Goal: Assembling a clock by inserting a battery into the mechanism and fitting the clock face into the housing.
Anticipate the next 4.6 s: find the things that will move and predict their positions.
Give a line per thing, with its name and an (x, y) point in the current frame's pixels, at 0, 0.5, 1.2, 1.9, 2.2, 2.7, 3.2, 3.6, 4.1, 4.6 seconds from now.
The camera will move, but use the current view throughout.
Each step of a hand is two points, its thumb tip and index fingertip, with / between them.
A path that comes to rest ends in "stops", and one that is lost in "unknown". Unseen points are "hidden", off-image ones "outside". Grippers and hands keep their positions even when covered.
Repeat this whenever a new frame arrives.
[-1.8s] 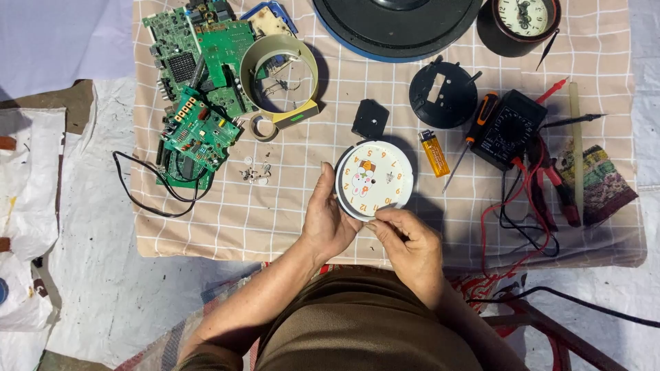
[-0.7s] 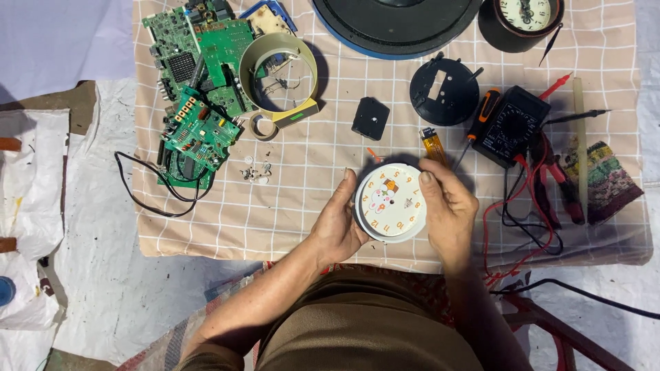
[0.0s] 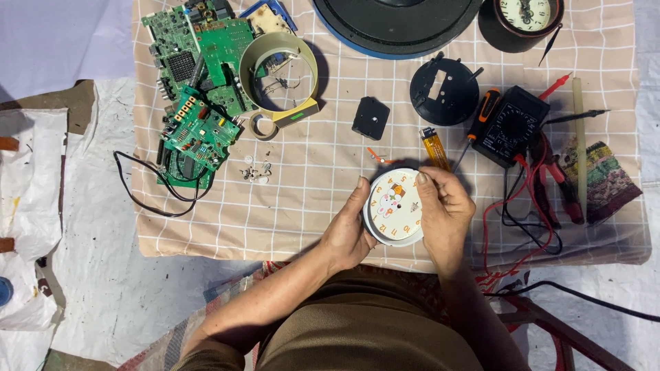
round clock dial with orange numbers and black back: (397, 205) (399, 208) (397, 213) (392, 215) (391, 217) stops
white plastic clock ring: (398, 207) (400, 210) (397, 215) (392, 218) (390, 221) (392, 222) (391, 223) stops
left hand: (363, 176)/(396, 194) (370, 186)/(399, 194) (394, 205)/(396, 201) (388, 206)/(387, 188) (389, 205)/(387, 195) (391, 211)/(392, 199) (363, 190)/(382, 192) (366, 187)/(392, 194) (370, 194)/(390, 195) (342, 180)/(389, 177)
right hand: (422, 176)/(422, 170) (422, 178)/(422, 174) (422, 183)/(422, 182) (423, 189)/(425, 189) (423, 189)/(425, 193) (428, 189)/(426, 195) (428, 194)/(426, 203) (430, 196)/(425, 194) (428, 197)/(423, 193) (423, 195)/(425, 207)

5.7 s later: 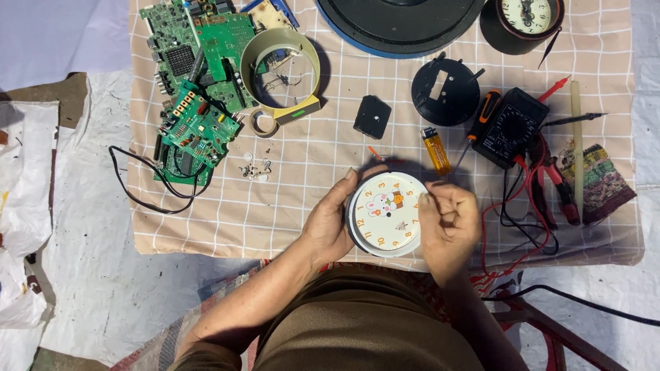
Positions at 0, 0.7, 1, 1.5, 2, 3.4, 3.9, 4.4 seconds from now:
left hand: (354, 174)/(383, 165) (355, 177)/(377, 170) (352, 172)/(379, 165) (359, 174)/(383, 164) (361, 175)/(383, 165) (342, 166)/(384, 167) (362, 172)/(382, 168) (360, 172)/(381, 174)

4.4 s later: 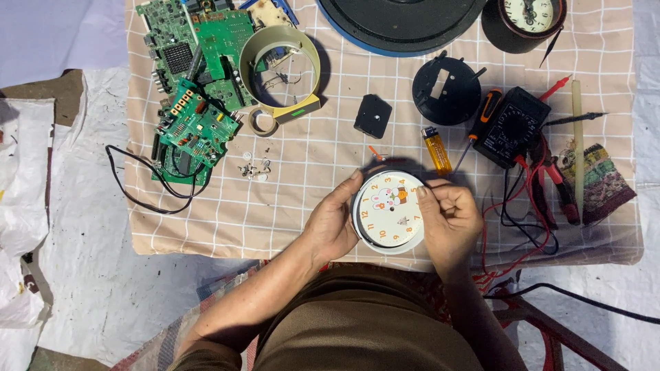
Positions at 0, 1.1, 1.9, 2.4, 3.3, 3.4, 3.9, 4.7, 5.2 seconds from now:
left hand: (360, 172)/(381, 174) (355, 176)/(376, 165) (357, 176)/(376, 167) (352, 172)/(398, 191) (337, 163)/(379, 159) (339, 167)/(379, 162) (334, 161)/(375, 154) (342, 167)/(374, 158) (343, 170)/(374, 158)

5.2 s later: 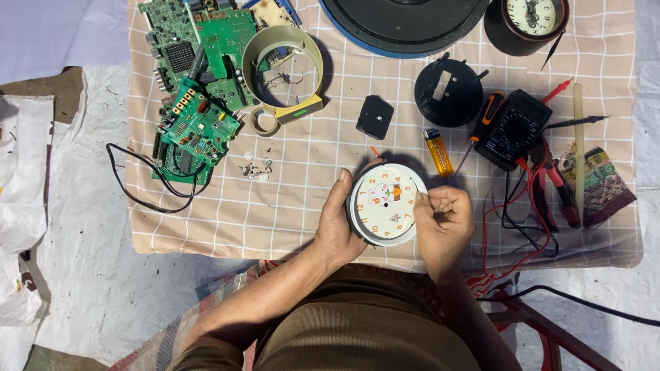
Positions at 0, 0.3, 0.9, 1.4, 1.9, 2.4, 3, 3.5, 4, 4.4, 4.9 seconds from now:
left hand: (346, 171)/(377, 159) (347, 171)/(378, 159) (346, 165)/(384, 164) (349, 167)/(382, 164) (351, 163)/(384, 164) (353, 168)/(383, 167) (352, 166)/(382, 167) (348, 165)/(383, 169) (350, 170)/(384, 173) stops
right hand: (419, 195)/(429, 194) (420, 199)/(431, 196) (421, 192)/(429, 192) (419, 191)/(427, 193) (424, 191)/(425, 195) (421, 194)/(426, 194) (423, 196)/(427, 198) (426, 198)/(427, 201) (417, 200)/(424, 200) (421, 203)/(431, 199) (422, 210)/(431, 204)

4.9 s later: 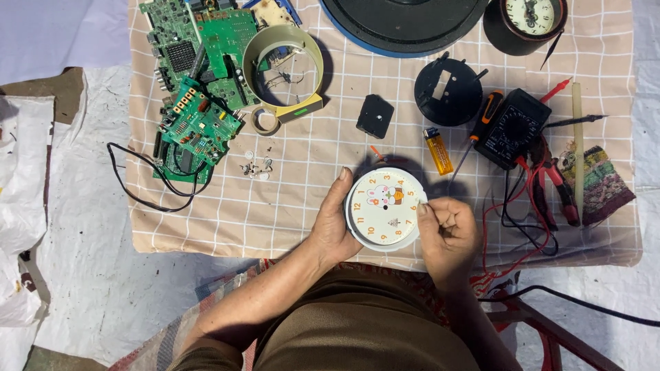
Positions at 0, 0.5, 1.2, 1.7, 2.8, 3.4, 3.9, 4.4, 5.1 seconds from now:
round clock dial with orange numbers and black back: (385, 207) (385, 208) (386, 215) (385, 215) (387, 223) (386, 218) (382, 199) (385, 192) (383, 176)
white plastic clock ring: (387, 208) (387, 209) (387, 216) (386, 217) (389, 224) (387, 219) (384, 200) (386, 194) (384, 176)
left hand: (350, 172)/(383, 172) (348, 169)/(384, 172) (361, 169)/(395, 175) (365, 175)/(392, 171) (366, 185)/(396, 179) (376, 197)/(388, 176) (364, 174)/(371, 157) (361, 174)/(365, 189) (352, 167)/(360, 184)
right hand: (422, 208)/(432, 202) (419, 215)/(448, 194) (349, 257)/(389, 186) (357, 256)/(390, 191) (361, 261)/(386, 196) (357, 258)/(382, 184) (425, 181)/(405, 206) (422, 176)/(404, 192) (410, 189)/(400, 175)

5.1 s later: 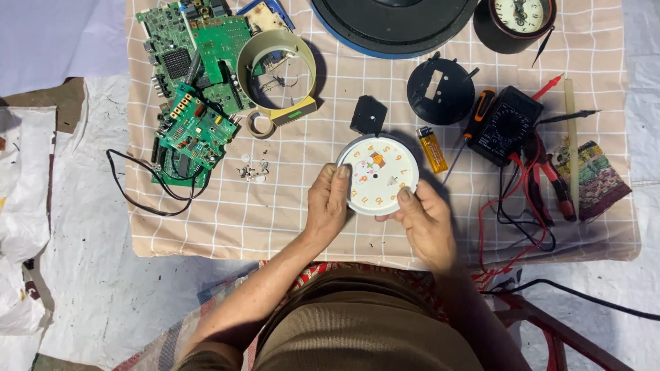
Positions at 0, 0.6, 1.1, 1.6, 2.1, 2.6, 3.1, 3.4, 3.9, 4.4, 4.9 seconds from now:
round clock dial with orange numbers and black back: (376, 176) (370, 178) (361, 184) (348, 215) (351, 218) (352, 228) (355, 208) (360, 208) (338, 196) (305, 202) (311, 201)
white plastic clock ring: (377, 176) (370, 178) (361, 184) (348, 215) (351, 219) (352, 229) (355, 208) (360, 208) (320, 199) hidden hidden
small black square clock mechanism: (368, 115) (368, 115) (368, 115) (368, 115) (368, 115) (368, 115) (368, 115) (368, 115) (368, 115) (367, 113) (402, 130)
left hand: (345, 168)/(354, 185) (363, 179)/(359, 185) (364, 187)/(353, 185) (340, 194)/(340, 204) (339, 198)/(341, 194) (340, 210)/(340, 204) (374, 234)/(352, 178) (386, 247)/(369, 175) (326, 198)/(341, 147) (246, 178)/(302, 160) (260, 177)/(316, 166)
right hand: (403, 188)/(393, 175) (398, 201)/(391, 185) (383, 205)/(381, 195) (378, 216)/(368, 204) (382, 218)/(372, 207) (382, 227)/(373, 213) (376, 210)/(370, 198) (376, 212)/(371, 199) (375, 174)/(360, 165) (351, 135)/(351, 90) (395, 137)/(414, 119)

